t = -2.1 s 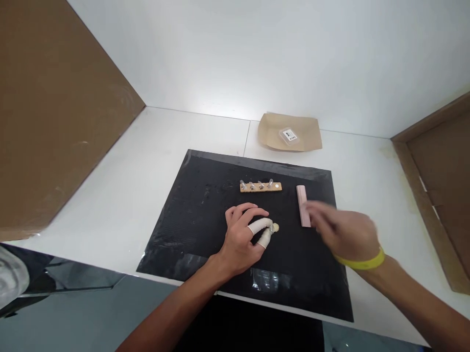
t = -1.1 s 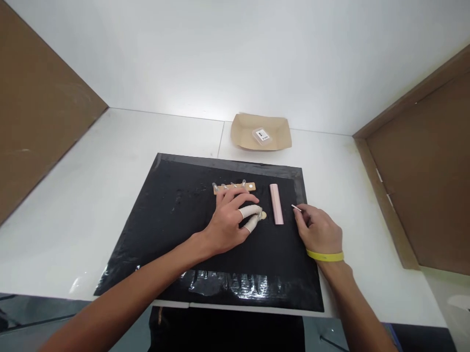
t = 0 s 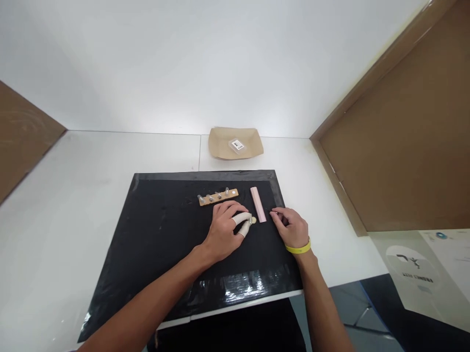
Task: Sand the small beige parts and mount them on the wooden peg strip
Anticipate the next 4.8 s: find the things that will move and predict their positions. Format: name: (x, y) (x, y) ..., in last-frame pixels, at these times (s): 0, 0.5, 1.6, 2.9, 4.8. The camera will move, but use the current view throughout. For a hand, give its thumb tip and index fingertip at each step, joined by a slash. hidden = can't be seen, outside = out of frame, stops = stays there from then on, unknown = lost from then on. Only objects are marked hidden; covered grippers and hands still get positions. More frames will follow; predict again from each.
pink sanding block: (258, 204) (258, 204) (258, 205) (265, 189) (318, 257)
small thin metal rod: (274, 212) (272, 214) (247, 220) stops
small nail tip on metal peg: (250, 220) (249, 219) (238, 213) (242, 215) (258, 245)
left hand: (247, 220)/(252, 219) (245, 219)/(251, 218) (235, 212)/(237, 210) (239, 216)/(243, 212) (257, 246)/(260, 245)
right hand: (273, 211)/(272, 211) (274, 214)/(270, 212) (262, 218)/(258, 208) (259, 199)/(255, 185) (277, 273)/(267, 259)

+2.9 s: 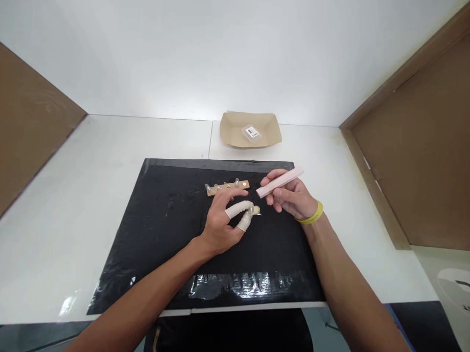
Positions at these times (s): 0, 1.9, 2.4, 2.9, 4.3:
pink sanding block: (281, 182) (348, 271) (350, 268) hidden (318, 261)
small nail tip on metal peg: (252, 209) (268, 245) (269, 238) (269, 237) (264, 233)
left hand: (248, 210)/(253, 206) (268, 246)/(271, 245) (266, 239)/(271, 238) (266, 238)/(272, 237) (261, 234)/(267, 232)
right hand: (273, 193)/(269, 177) (291, 284)/(279, 265) (279, 281)/(276, 261) unknown

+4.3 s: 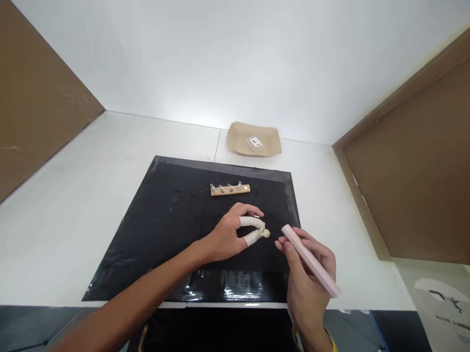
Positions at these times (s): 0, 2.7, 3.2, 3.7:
pink sanding block: (310, 260) outside hidden hidden
small nail tip on metal peg: (262, 232) (241, 291) (235, 313) hidden
left hand: (260, 233)/(265, 231) (239, 293)/(246, 297) (230, 306)/(241, 313) (252, 267)/(259, 265)
right hand: (288, 245)/(300, 242) outside/(286, 322) unknown

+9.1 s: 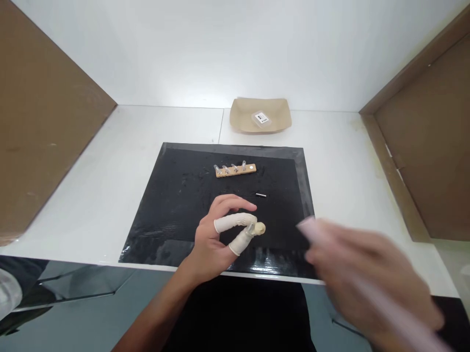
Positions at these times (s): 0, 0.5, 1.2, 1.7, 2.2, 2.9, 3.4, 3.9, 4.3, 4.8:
pink sanding block: (367, 286) (369, 283) (317, 246) (283, 252) (282, 252) (297, 250) (290, 307) (221, 287) (314, 236) outside
small nail tip on metal peg: (251, 229) (260, 226) (251, 196) (254, 167) stops
left hand: (253, 227)/(257, 226) (258, 225)/(263, 224) (249, 196)/(253, 196) (249, 168)/(253, 169) (250, 166)/(254, 168) (204, 140)/(235, 141) (204, 154)/(253, 140) (194, 152)/(269, 146) (217, 154)/(276, 156) (218, 181)/(280, 170)
right hand: (287, 266)/(287, 242) (306, 240)/(308, 232) (292, 236)/(285, 227) (272, 246)/(265, 234) (272, 245)/(264, 233) (277, 243)/(273, 232) (253, 338)/(254, 326) (180, 320)/(183, 304) (290, 229)/(293, 216) outside

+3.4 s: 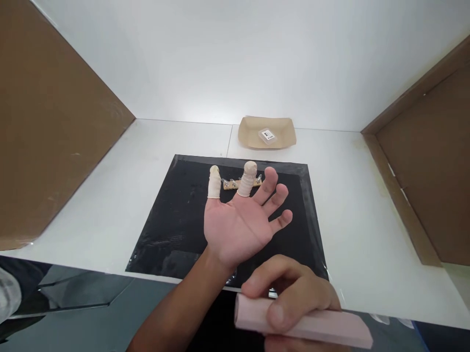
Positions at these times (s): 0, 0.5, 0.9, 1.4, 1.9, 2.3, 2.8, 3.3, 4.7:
pink sanding block: (303, 323) (238, 300) (322, 255) outside hidden outside (307, 290) (312, 268) (303, 273)
left hand: (219, 171)/(262, 159) (212, 171)/(278, 165) (234, 174)/(285, 175) (233, 198)/(288, 188) (238, 235)/(290, 201) (208, 223)/(277, 213) (232, 210)/(233, 197) (246, 183)/(248, 179) (249, 182)/(255, 184)
right hand: (270, 350)/(269, 339) (203, 329)/(202, 315) (299, 246)/(302, 234) outside unknown

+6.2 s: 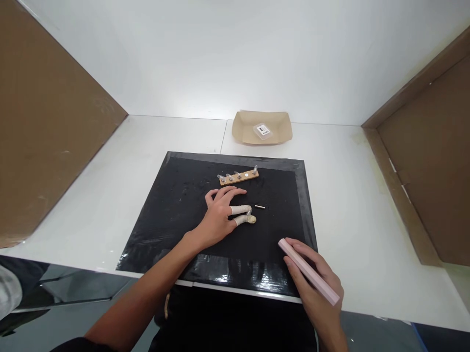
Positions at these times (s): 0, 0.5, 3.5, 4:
pink sanding block: (308, 271) (325, 266) hidden hidden
small nail tip on metal peg: (249, 212) (252, 213) (250, 225) (249, 235)
left hand: (246, 215)/(251, 211) (247, 215)/(255, 212) (253, 226)/(255, 228) (253, 240)/(253, 239)
right hand: (287, 259)/(289, 247) (303, 253)/(316, 239) unknown

